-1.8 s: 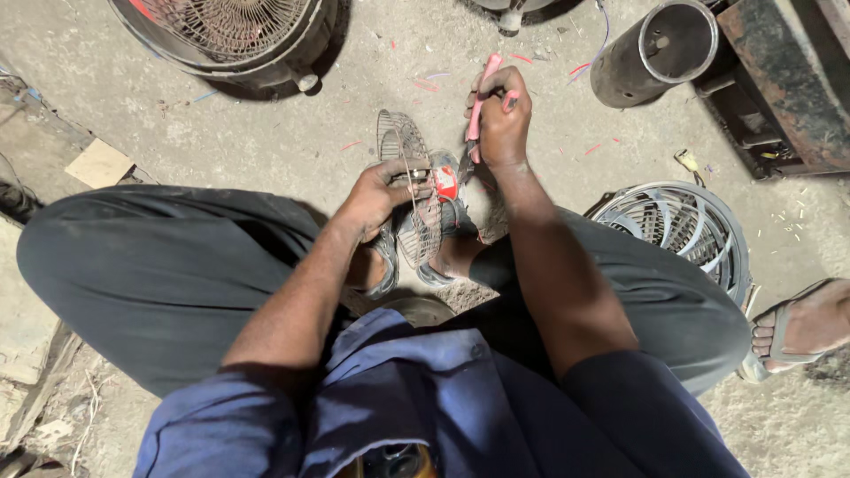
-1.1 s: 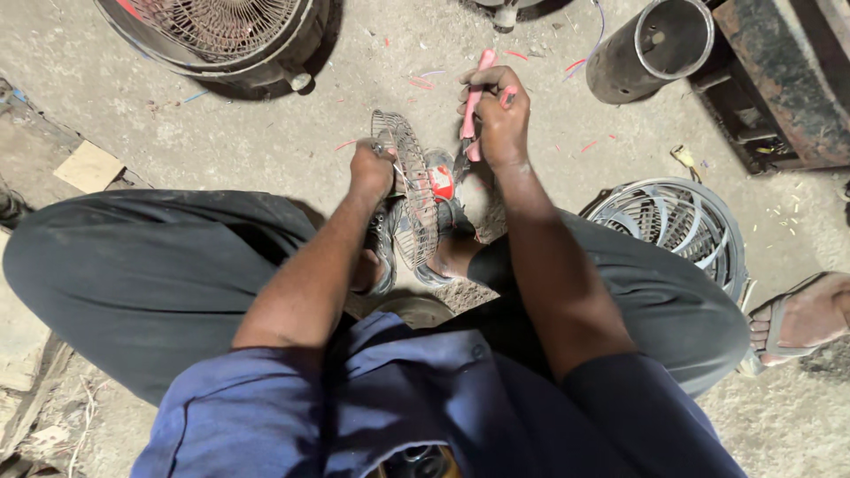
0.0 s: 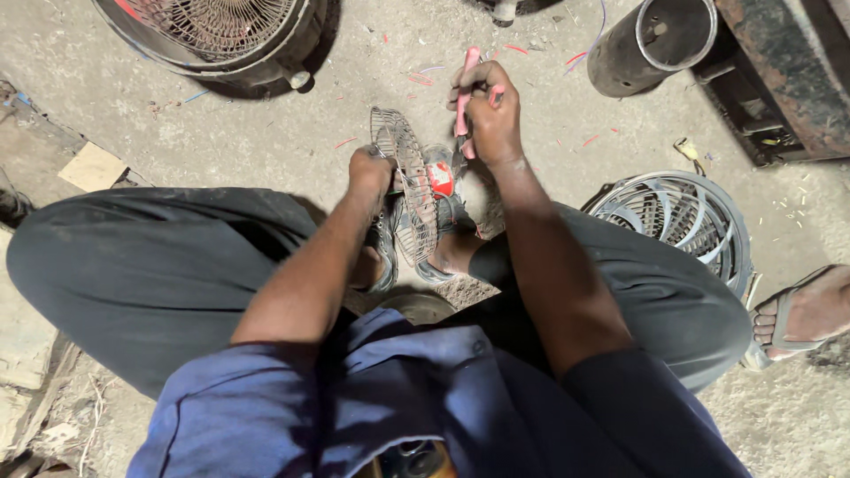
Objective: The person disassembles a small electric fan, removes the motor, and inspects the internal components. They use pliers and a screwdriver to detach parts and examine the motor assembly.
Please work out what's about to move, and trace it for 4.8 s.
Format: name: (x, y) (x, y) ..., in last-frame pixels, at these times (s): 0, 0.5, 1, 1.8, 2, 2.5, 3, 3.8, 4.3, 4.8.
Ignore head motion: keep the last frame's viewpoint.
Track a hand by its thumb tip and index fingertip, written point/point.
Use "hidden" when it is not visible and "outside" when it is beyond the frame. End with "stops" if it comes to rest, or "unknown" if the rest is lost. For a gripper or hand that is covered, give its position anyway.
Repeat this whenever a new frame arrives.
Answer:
small silver wrench: (375, 151) hidden hidden (397, 191) hidden hidden hidden hidden hidden hidden
left hand: (397, 158)/(394, 152) (410, 179)/(402, 161) (407, 138)/(408, 139) (406, 190)/(400, 182) (414, 196)/(404, 185) (414, 182)/(411, 167) (414, 192)/(416, 169) (409, 183)/(413, 173) (407, 157)/(426, 173) (413, 135)/(406, 139)
right hand: (471, 102)/(466, 83) (478, 99)/(473, 84) (485, 98)/(478, 84) (481, 95)/(467, 68) (480, 97)/(465, 67) (481, 96)/(466, 64) (479, 95)/(475, 83) (481, 99)/(474, 79) (484, 98)/(473, 64) (481, 102)/(473, 82)

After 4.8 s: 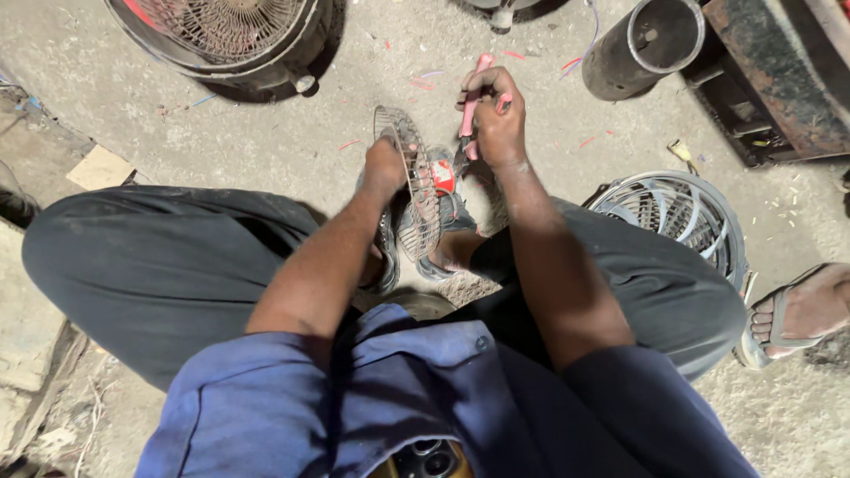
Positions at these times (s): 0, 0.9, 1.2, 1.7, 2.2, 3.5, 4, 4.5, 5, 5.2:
left hand: (413, 140)/(407, 144) (402, 142)/(420, 160) (415, 187)/(425, 182) (416, 181)/(413, 175) (405, 144)/(407, 145) (400, 151)/(422, 174) (420, 194)/(421, 177) (386, 133)/(413, 156) (410, 204)/(407, 186) (412, 183)/(405, 173)
right hand: (480, 107)/(472, 87) (480, 111)/(472, 79) (480, 108)/(470, 88) (484, 112)/(475, 74) (483, 119)/(475, 103) (477, 123)/(465, 102) (484, 99)/(497, 68) (480, 111)/(469, 74) (476, 106)/(467, 61) (477, 102)/(467, 73)

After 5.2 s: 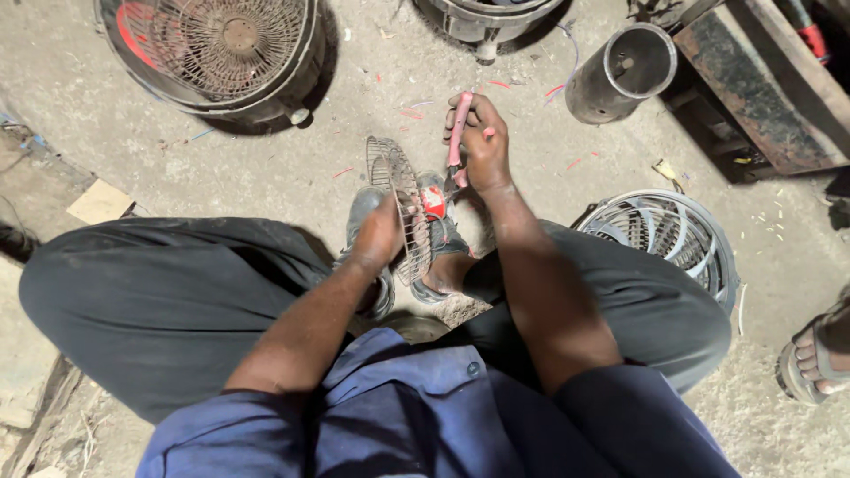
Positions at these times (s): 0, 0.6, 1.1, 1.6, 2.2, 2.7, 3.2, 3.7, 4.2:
small silver wrench: hidden hidden hidden hidden (382, 179) (381, 172) (381, 166) (400, 198) hidden
left hand: (407, 207)/(400, 198) (406, 225)/(404, 205) (397, 185)/(391, 172) (413, 216)/(419, 204) (391, 181)/(390, 176) (399, 195)/(419, 197) (391, 158)/(384, 166) (409, 207)/(401, 202) (401, 242)/(402, 209)
right hand: (466, 128)/(456, 102) (470, 135)/(467, 82) (467, 134)/(455, 107) (463, 135)/(465, 80) (460, 142)/(449, 113) (474, 135)/(478, 81) (477, 146)/(466, 110) (490, 134)/(484, 89) (496, 117)/(493, 83)

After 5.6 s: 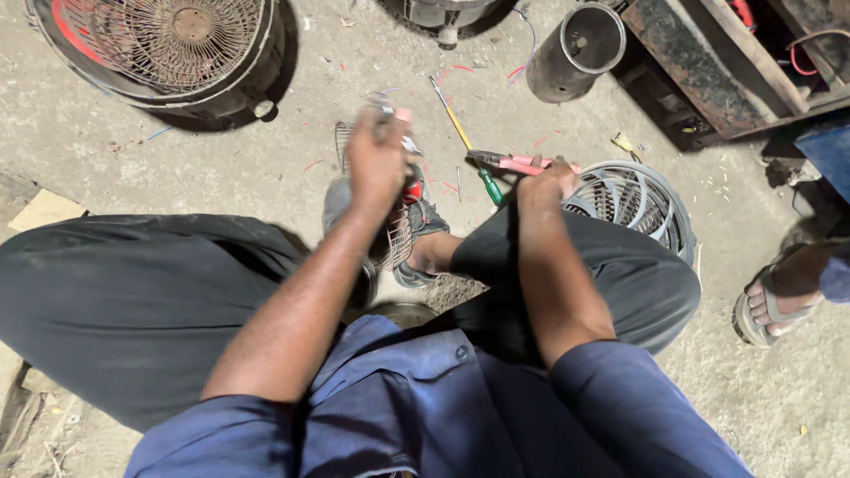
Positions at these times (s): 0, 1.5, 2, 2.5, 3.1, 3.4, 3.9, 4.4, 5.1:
wire fan guard with red motor: (394, 199) (381, 198) (384, 199) (383, 202) (382, 202) (384, 201) (383, 203) (381, 203) (369, 184)
pink-handled pliers: (510, 162) (473, 186) stops
small silver wrench: (382, 113) (363, 202) hidden hidden hidden hidden hidden hidden (452, 206)
left hand: (403, 116)/(397, 117) (364, 196)/(366, 189) (377, 201)/(382, 190) (379, 204)/(378, 198) (395, 201)/(383, 205) (382, 184)/(389, 193) (381, 190)/(395, 193) (353, 174)/(355, 186) (447, 167)/(450, 157)
right hand: (557, 159)/(573, 156) (405, 162)/(417, 174) (411, 171)/(415, 191) (411, 175)/(412, 191) (409, 175)/(415, 183) (411, 177)/(416, 183) (412, 167)/(421, 183) (416, 173)/(414, 181) (467, 139)/(454, 146)

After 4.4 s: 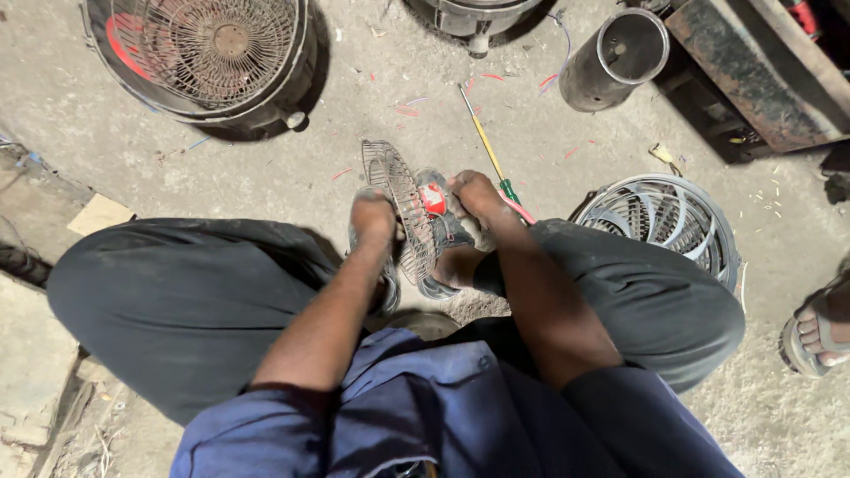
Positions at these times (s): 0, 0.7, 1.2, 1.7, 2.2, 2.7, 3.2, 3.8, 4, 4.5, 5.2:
wire fan guard with red motor: (406, 210) (395, 190) (406, 211) (406, 207) (385, 183) (408, 185) (394, 218) (393, 217) (394, 212) (435, 180) (439, 114)
pink-handled pliers: (515, 208) (515, 208) (515, 208) (515, 208) (515, 208) (515, 208) (489, 199) (534, 187) (530, 185) (532, 233) (532, 233)
round metal motor end cap: hidden hidden hidden hidden (421, 166) (438, 175) (432, 206) (432, 209) (433, 208) hidden hidden
left hand: (380, 180)/(382, 192) (474, 175)/(477, 164) (410, 181)/(361, 148) (409, 181)/(378, 172) (368, 146)/(349, 142) (400, 147)/(376, 143) (391, 188)/(371, 173) (392, 187)/(373, 173) (392, 182)/(374, 168) (447, 188)/(433, 150) (455, 135)/(448, 73)
right hand: (442, 180)/(440, 188) (496, 147)/(482, 153) (462, 176)/(460, 180) (475, 183)/(466, 175) (518, 119)/(516, 109) (548, 164)/(550, 161) (513, 222)/(522, 211) (526, 194)/(554, 206) (514, 190)/(525, 192) (453, 165)/(426, 173) (459, 98)/(428, 71)

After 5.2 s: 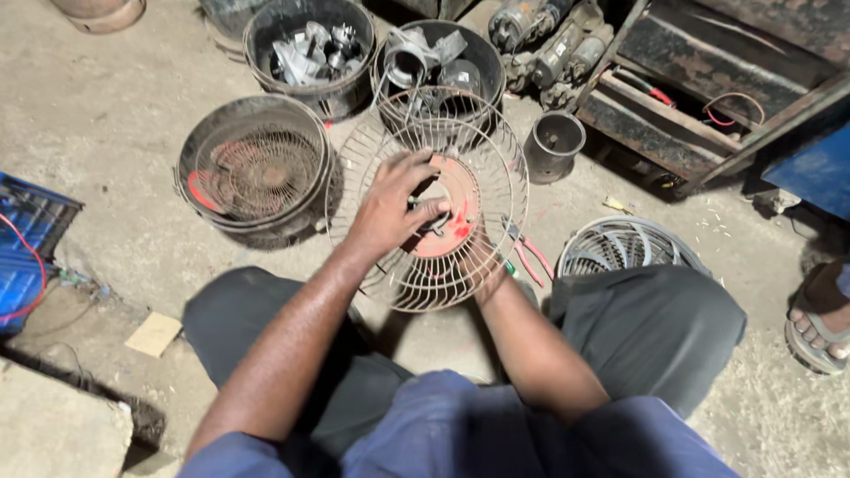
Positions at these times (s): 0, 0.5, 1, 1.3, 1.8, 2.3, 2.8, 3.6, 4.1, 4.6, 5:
wire fan guard with red motor: (433, 203) (411, 190) (412, 213) (412, 212) (395, 209) (394, 215) (352, 201) (259, 188) (127, 205) (174, 207) (228, 206)
round metal motor end cap: hidden (463, 196) (472, 219) (474, 218) (460, 212) (456, 218) (467, 202) (471, 193) (473, 211) (470, 222) (472, 229)
left hand: (449, 210)/(436, 170) (395, 163)/(415, 191) (414, 216)/(406, 195) (400, 190)/(426, 207) (382, 182)/(400, 198) (379, 190)/(394, 200) (354, 166)/(371, 172) (254, 138)/(277, 136) (151, 132)/(178, 126) (175, 141)/(198, 132) (224, 153)/(243, 146)
right hand: (447, 184)/(420, 171) (442, 198)/(439, 192) (444, 247)/(447, 200) (446, 244)/(455, 199) (438, 243)/(447, 192) (437, 245)/(441, 197) (491, 199)/(451, 177) (498, 164)/(459, 176) (497, 179)/(463, 199) (483, 196)/(460, 211) (471, 224)/(463, 219)

